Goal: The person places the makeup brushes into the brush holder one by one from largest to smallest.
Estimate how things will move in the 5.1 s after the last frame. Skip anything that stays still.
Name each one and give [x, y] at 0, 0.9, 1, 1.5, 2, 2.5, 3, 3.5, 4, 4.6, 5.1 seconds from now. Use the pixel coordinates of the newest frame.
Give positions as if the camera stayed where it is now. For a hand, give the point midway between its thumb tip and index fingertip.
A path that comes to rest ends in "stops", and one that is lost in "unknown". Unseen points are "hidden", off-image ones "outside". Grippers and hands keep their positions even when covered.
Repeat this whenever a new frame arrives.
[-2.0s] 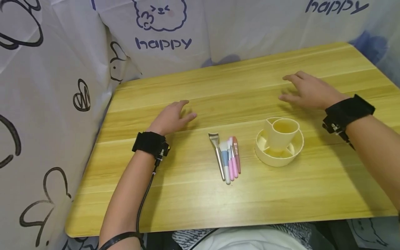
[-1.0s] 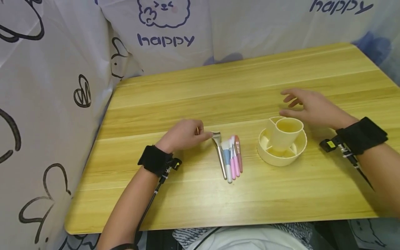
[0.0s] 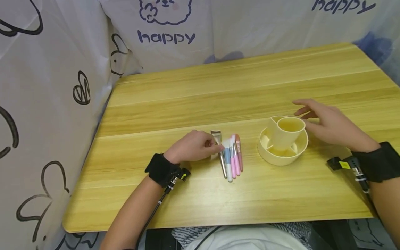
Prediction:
wide flat metallic makeup brush: [221, 153] [221, 153] [220, 152] [220, 153] [219, 151] [216, 150] [215, 145] [220, 136] [236, 123] [253, 113] [259, 107]
left hand: [213, 151] [217, 153] [216, 153] [217, 153] [217, 151] [215, 150] [214, 144] [220, 135] [235, 124] [249, 120] [255, 114]
right hand: [289, 113] [302, 125] [297, 129] [289, 132] [286, 135] stops

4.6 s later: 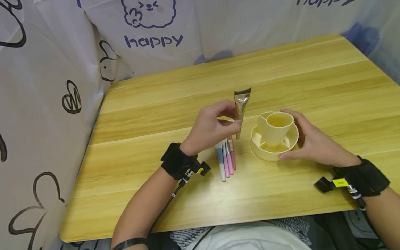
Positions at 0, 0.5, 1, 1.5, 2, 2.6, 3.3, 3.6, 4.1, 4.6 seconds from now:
wide flat metallic makeup brush: [241, 112] [246, 105] [250, 110] [250, 108] [251, 108] [251, 108] [251, 106] [249, 103] [250, 105] [252, 105]
left hand: [236, 119] [240, 113] [244, 116] [244, 115] [245, 116] [245, 115] [246, 115] stops

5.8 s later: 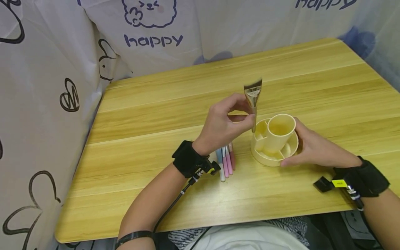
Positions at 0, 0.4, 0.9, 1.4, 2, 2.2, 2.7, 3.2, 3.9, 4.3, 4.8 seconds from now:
wide flat metallic makeup brush: [254, 105] [254, 105] [256, 107] [257, 110] [261, 114] [262, 117] [265, 130] [264, 132] [261, 140] stops
left hand: [248, 113] [250, 113] [250, 114] [251, 115] [254, 119] [255, 122] [257, 131] [257, 132] [252, 132] [247, 135] [241, 141]

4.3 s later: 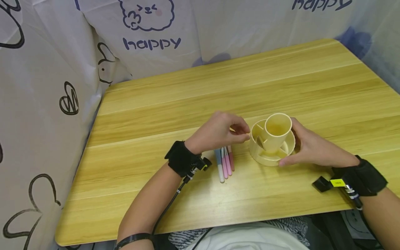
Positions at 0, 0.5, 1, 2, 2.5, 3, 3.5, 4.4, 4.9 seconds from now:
blue and white makeup brush: [219, 161] [219, 161] [219, 161] [217, 159] [211, 152] [220, 136] [227, 133] [244, 125] [249, 127]
left hand: [245, 136] [239, 142] [229, 145] [215, 153] [215, 149] [224, 135] [229, 133] [242, 125] [247, 127]

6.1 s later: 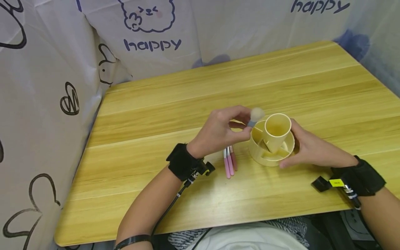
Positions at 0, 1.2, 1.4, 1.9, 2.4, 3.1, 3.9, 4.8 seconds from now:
wide flat metallic makeup brush: [266, 145] [272, 149] [274, 149] [276, 150] [279, 150] [281, 151] [285, 151] [288, 152]

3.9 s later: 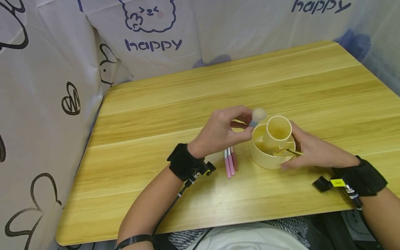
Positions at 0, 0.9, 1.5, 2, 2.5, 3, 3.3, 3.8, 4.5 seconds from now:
wide flat metallic makeup brush: [286, 151] [288, 152] [290, 152] [291, 152] [293, 151] stops
blue and white makeup brush: [252, 126] [253, 126] [253, 127] [255, 126] [255, 127] [255, 127] [256, 128] [258, 129] [258, 142]
left hand: [250, 124] [250, 125] [251, 126] [251, 126] [252, 126] [252, 126] [252, 126] [254, 127] [254, 139]

